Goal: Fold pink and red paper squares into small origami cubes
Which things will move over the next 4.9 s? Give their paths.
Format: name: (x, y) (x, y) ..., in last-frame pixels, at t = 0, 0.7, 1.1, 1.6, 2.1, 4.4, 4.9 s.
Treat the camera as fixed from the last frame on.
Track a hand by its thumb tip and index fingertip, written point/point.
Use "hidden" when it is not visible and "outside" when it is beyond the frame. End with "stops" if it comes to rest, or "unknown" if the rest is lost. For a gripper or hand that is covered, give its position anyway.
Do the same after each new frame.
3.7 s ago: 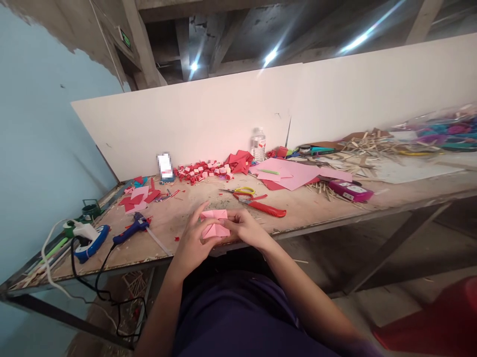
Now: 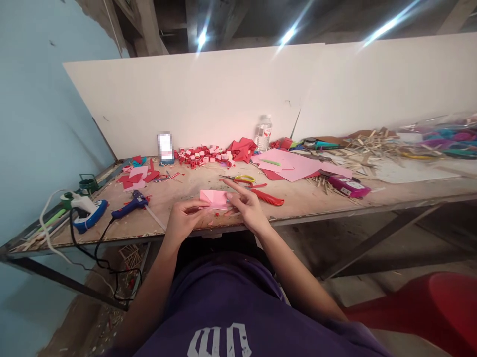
folded pink origami paper: (214, 200) (213, 196) (216, 198) (214, 199) (214, 196) hidden (224, 192)
left hand: (213, 209)/(211, 206) (213, 206)/(210, 205) (213, 209)/(213, 209) (211, 206)/(211, 208) (210, 203)/(210, 207) (229, 161)/(234, 164) (214, 201)/(214, 203)
right hand: (225, 197)/(221, 181) (222, 207)/(222, 205) (222, 207)/(221, 207) (220, 206)/(221, 209) (226, 200)/(225, 202) unknown

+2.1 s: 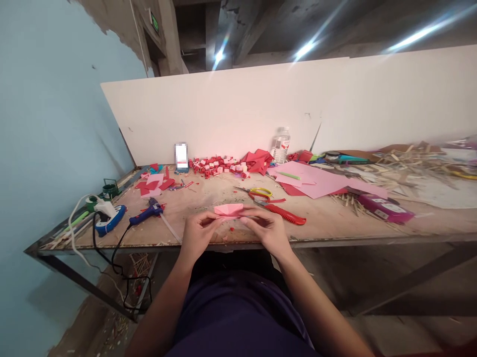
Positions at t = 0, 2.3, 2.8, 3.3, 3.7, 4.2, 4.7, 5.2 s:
folded pink origami paper: (229, 210) hidden (241, 208) (217, 207) (216, 204) (226, 209) (228, 210) (224, 210)
left hand: (225, 218)/(224, 222) (245, 175)/(250, 178) (230, 216)/(229, 218) (212, 219)/(213, 220) (212, 210)/(210, 213) (217, 218)/(213, 219) (221, 218)/(216, 210) (220, 215)/(224, 217)

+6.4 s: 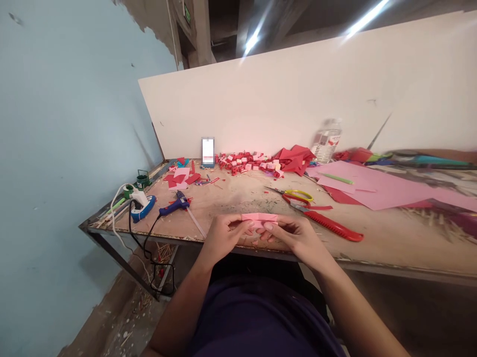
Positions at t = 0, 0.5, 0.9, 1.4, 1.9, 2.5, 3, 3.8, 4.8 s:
left hand: (253, 222)/(256, 227) (253, 222)/(255, 229) (252, 221)/(253, 231) (254, 222)/(255, 229) (253, 222)/(254, 230) (254, 225)/(254, 229) (251, 222)/(252, 230) (248, 220)/(247, 228) (245, 216)/(245, 221)

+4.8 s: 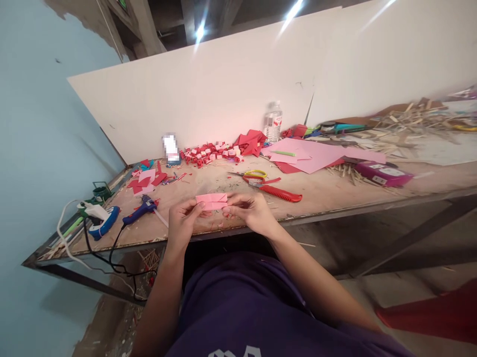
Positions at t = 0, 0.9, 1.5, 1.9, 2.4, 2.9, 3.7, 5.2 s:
folded pink origami paper: (212, 201) (217, 203) (221, 204) (222, 202) (225, 202) (220, 202) (219, 201) (220, 208)
left hand: (206, 201)/(208, 206) (213, 204)/(214, 210) (216, 208)/(215, 217) (215, 207)/(216, 216) (218, 208)/(217, 219) (214, 207)/(214, 218) (214, 205)/(216, 209) (212, 206)/(215, 207)
right hand: (222, 210)/(226, 211) (220, 206)/(223, 215) (218, 213)/(221, 222) (218, 210)/(223, 220) (218, 213)/(225, 222) (219, 210)/(222, 221) (224, 199)/(221, 208) (223, 203)/(234, 213)

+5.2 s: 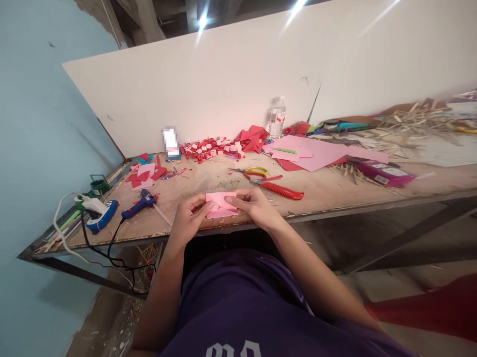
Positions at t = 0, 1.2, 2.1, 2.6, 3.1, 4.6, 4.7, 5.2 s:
left hand: (213, 202)/(216, 203) (214, 204)/(215, 196) (212, 201)/(213, 193) (213, 202)/(215, 207) (205, 196)/(211, 198) (210, 196)/(212, 205) stops
right hand: (225, 200)/(235, 210) (224, 204)/(218, 196) (222, 201)/(218, 194) (222, 204)/(219, 201) (225, 200)/(225, 203) (227, 200)/(222, 197) (227, 201)/(222, 199) (227, 197)/(226, 204)

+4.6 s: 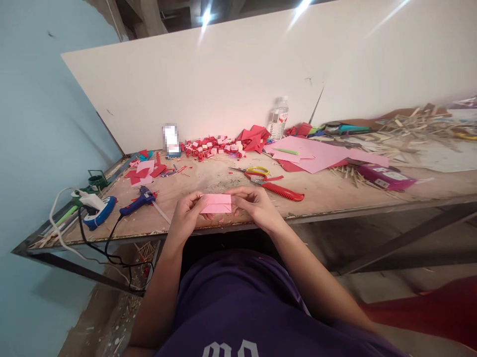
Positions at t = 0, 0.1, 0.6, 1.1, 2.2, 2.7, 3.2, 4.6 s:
folded pink origami paper: (216, 203) (217, 204) (218, 204) (218, 205) (219, 213) (218, 212) (218, 209) (225, 206)
left hand: (210, 195)/(212, 204) (212, 196)/(212, 206) (211, 195)/(212, 205) (211, 197)/(212, 207) (214, 203)/(213, 212) (212, 202)/(210, 214) (209, 198)/(209, 211) (218, 204)/(218, 200)
right hand: (227, 199)/(223, 197) (228, 200)/(223, 198) (228, 197)/(227, 204) (225, 198)/(231, 211) (220, 208)/(228, 218) (222, 204)/(230, 215) (223, 201)/(231, 212) (223, 202)/(229, 207)

